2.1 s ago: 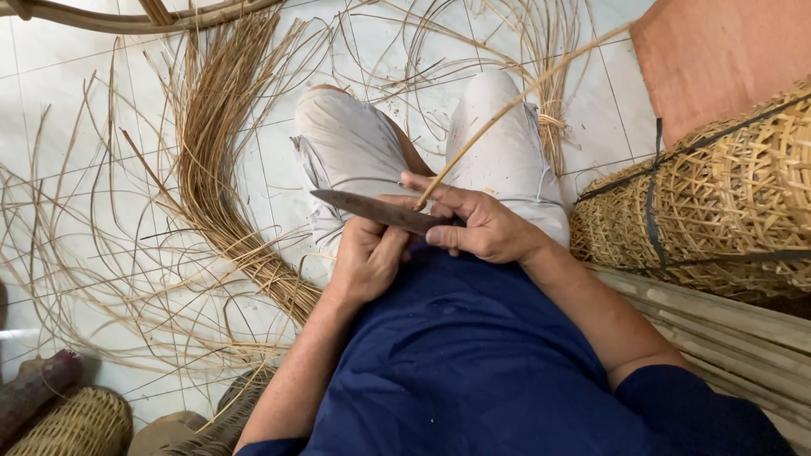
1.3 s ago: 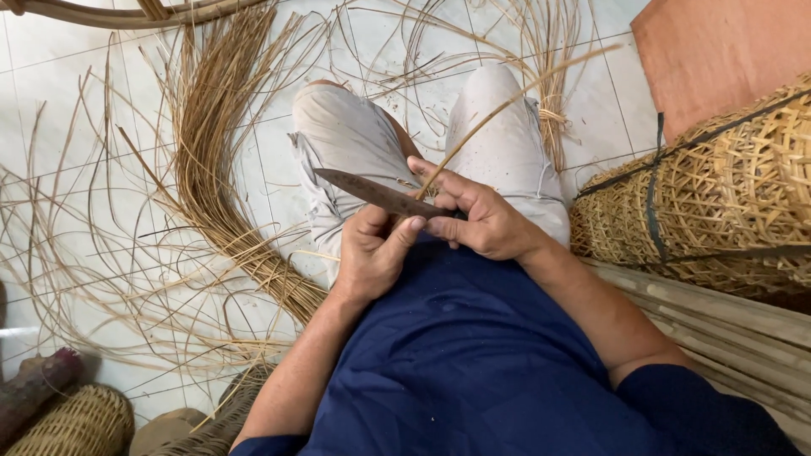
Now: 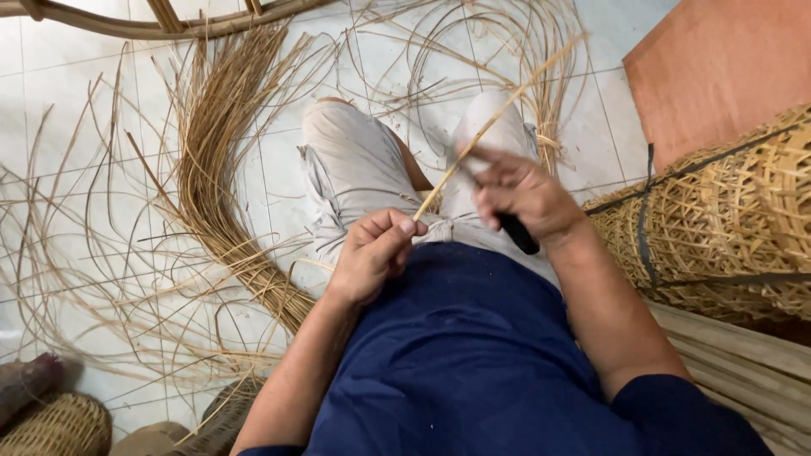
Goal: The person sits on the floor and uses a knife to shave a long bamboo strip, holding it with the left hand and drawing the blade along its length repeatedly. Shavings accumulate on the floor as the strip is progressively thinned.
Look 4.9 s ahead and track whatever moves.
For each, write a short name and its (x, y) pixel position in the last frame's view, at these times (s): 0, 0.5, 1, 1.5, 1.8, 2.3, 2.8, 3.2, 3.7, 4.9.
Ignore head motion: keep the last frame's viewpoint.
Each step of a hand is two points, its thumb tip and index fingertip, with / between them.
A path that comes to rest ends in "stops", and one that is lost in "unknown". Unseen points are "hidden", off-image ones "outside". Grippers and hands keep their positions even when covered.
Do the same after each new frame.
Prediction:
black-handled knife: (471, 180) (523, 159) (505, 182) (477, 190) (425, 226) (456, 217) (497, 150) (497, 147) (476, 177) (411, 210)
left hand: (411, 222)/(420, 231) (415, 223)/(418, 224) (408, 221)/(413, 222) (409, 228)/(409, 244) (409, 225)/(410, 244) (409, 225)/(416, 235) (402, 223)/(403, 224) (405, 228)/(409, 236) (407, 220)/(418, 218) (416, 222)/(419, 227)
right hand: (480, 197)/(464, 147) (513, 155)/(501, 106) (496, 182)/(479, 140) (480, 195)/(462, 164) (443, 247)/(418, 204) (454, 220)/(430, 176) (497, 164)/(483, 113) (501, 163)/(484, 123) (477, 183)/(461, 134) (428, 231)/(419, 171)

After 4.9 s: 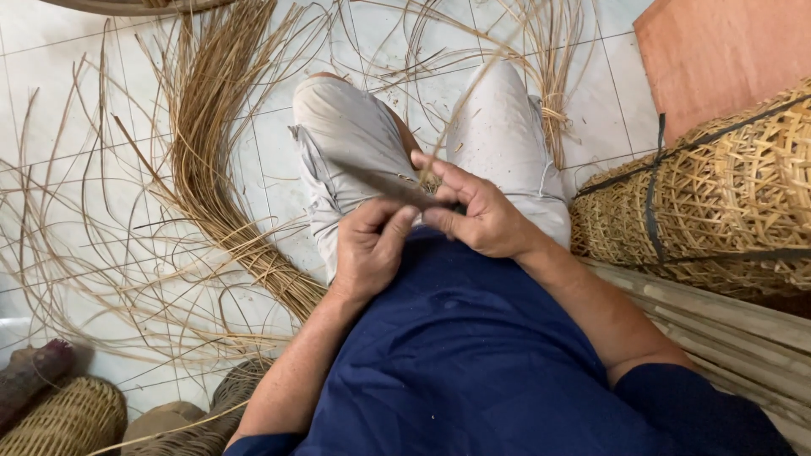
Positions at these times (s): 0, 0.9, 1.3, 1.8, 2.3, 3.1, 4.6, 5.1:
black-handled knife: (408, 194) (403, 198) (401, 203) (399, 209) (398, 207) (416, 197) (456, 187) (442, 186)
long thin bamboo strip: (437, 147) (443, 159) (434, 158) (440, 165) (438, 163) (453, 173) (439, 160) (445, 160)
left hand: (412, 207)/(417, 212) (409, 216)/(412, 214) (416, 208)/(420, 210) (422, 217)/(428, 190) (416, 212)/(423, 206) (411, 212)/(410, 206) (405, 213)/(414, 223) (403, 219)/(415, 225)
right hand: (426, 215)/(415, 152) (426, 220)/(408, 158) (424, 224)/(406, 163) (425, 228)/(396, 170) (421, 227)/(395, 167) (435, 222)/(410, 184) (462, 185)/(434, 151) (449, 198)/(423, 155)

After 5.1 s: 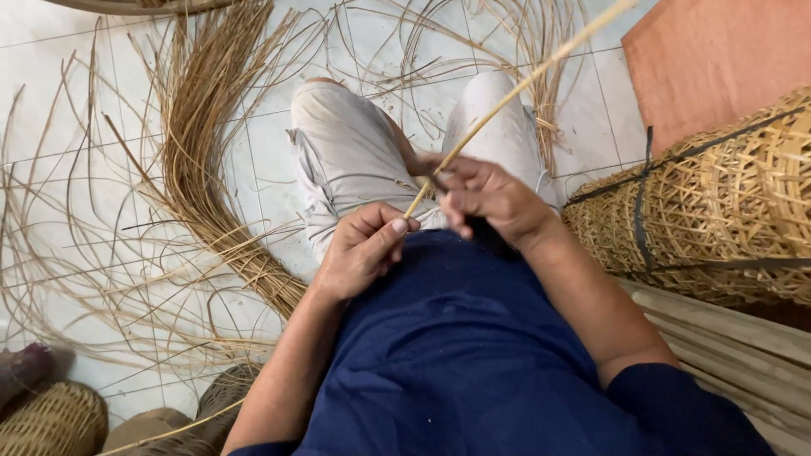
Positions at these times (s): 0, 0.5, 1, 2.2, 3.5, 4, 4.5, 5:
black-handled knife: (441, 190) (405, 193) (397, 198) (396, 192) (445, 190) (414, 194) (421, 176) (399, 201)
left hand: (402, 222)/(412, 228) (415, 194)/(425, 202) (438, 216)/(443, 212) (410, 211)/(410, 210) (399, 211)/(403, 216) (408, 215)/(412, 211) stops
right hand: (447, 202)/(422, 159) (428, 215)/(402, 170) (426, 223)/(403, 163) (424, 219)/(404, 164) (440, 189)/(434, 201) (433, 215)/(405, 176) (437, 201)/(412, 155) (423, 222)/(397, 179)

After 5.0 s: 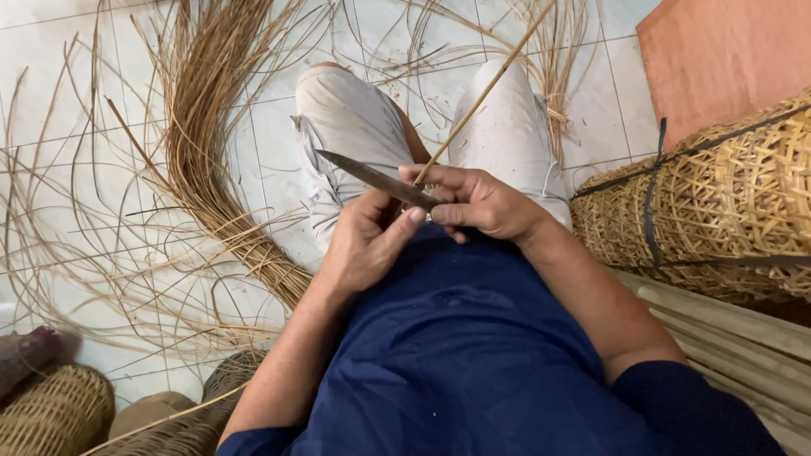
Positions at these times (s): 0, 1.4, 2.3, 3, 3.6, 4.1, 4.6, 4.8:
black-handled knife: (405, 193) (388, 204) (393, 204) (393, 185) (394, 178) (390, 175) (498, 138) (449, 151)
long thin bamboo strip: (444, 147) (424, 161) (427, 160) (426, 149) (430, 132) (427, 142) (411, 161) (400, 130)
left hand: (419, 210)/(421, 200) (404, 209)/(403, 215) (409, 212)/(414, 202) (398, 196)/(409, 203) (396, 194)/(405, 199) (396, 187)/(397, 194) (375, 202)/(386, 195) (366, 186)/(376, 175)
right hand: (429, 214)/(403, 169) (410, 218)/(391, 166) (420, 223)/(408, 161) (419, 208)/(407, 166) (419, 203)/(408, 163) (416, 204)/(419, 163) (484, 127)/(477, 103) (460, 175)/(446, 118)

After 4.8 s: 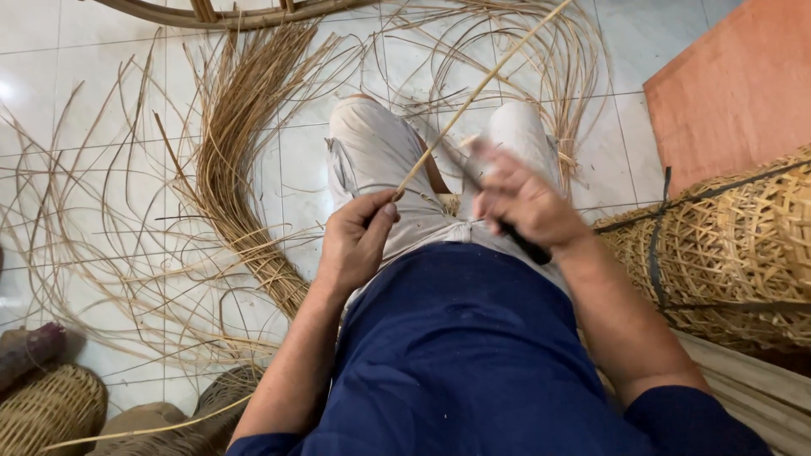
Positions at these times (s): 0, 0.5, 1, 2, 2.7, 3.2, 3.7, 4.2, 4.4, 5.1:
black-handled knife: (469, 177) (422, 204) (415, 205) (413, 209) (516, 184) (477, 201) (480, 199) (508, 173) (512, 177) (495, 172)
long thin bamboo strip: (426, 156) (439, 153) (435, 156) (444, 166) (439, 170) (445, 184) (448, 187) (448, 187) (443, 189) (442, 196)
left hand: (390, 204)/(400, 195) (416, 207)/(428, 192) (414, 207)/(422, 200) (418, 205)/(427, 216) (408, 217)/(415, 203) (410, 227)/(414, 236) (405, 235)/(412, 243) (411, 231)/(411, 226) (403, 232)/(406, 232) (399, 240)/(402, 245)
right hand: (478, 199)/(468, 148) (443, 228)/(433, 167) (439, 228)/(432, 170) (439, 226)/(425, 175) (508, 177)/(493, 131) (477, 202)/(457, 159) (487, 205)/(464, 164) (504, 174)/(486, 131) (505, 173)/(489, 138) (501, 183)/(484, 148)

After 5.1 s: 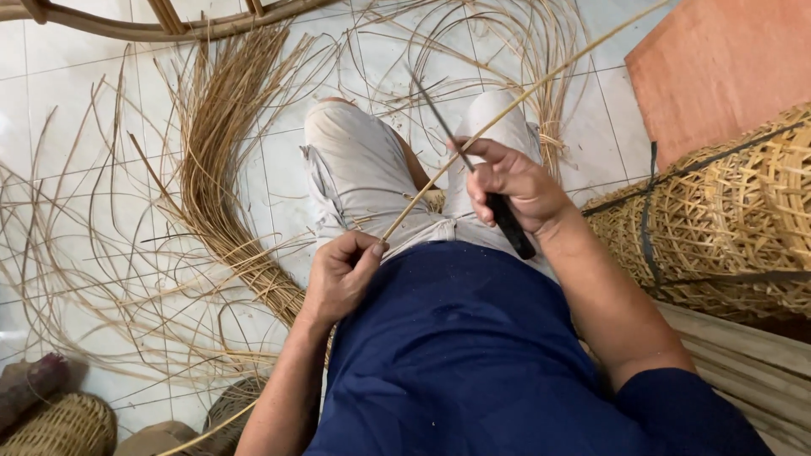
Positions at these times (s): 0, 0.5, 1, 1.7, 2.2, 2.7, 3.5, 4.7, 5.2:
black-handled knife: (470, 167) (416, 206) (403, 208) (450, 200) (429, 208) (473, 147) (448, 354) (393, 262) (434, 198)
long thin bamboo strip: (421, 195) (441, 178) (435, 174) (416, 189) (421, 187) (422, 180) (407, 164) (387, 163) (426, 172)
left hand: (381, 244)/(385, 249) (420, 212)/(423, 211) (414, 219)/(418, 212) (384, 239)/(388, 245) (391, 232)/(397, 243) (397, 227)/(395, 226) (378, 229)/(382, 238) (373, 214)/(379, 213) (397, 221)/(406, 223)
right hand: (477, 178)/(457, 144) (438, 228)/(413, 190) (426, 232)/(408, 186) (452, 202)/(435, 168) (437, 224)/(407, 178) (475, 161)/(458, 119) (512, 405)/(359, 320) (433, 282)/(380, 218) (441, 210)/(409, 159)

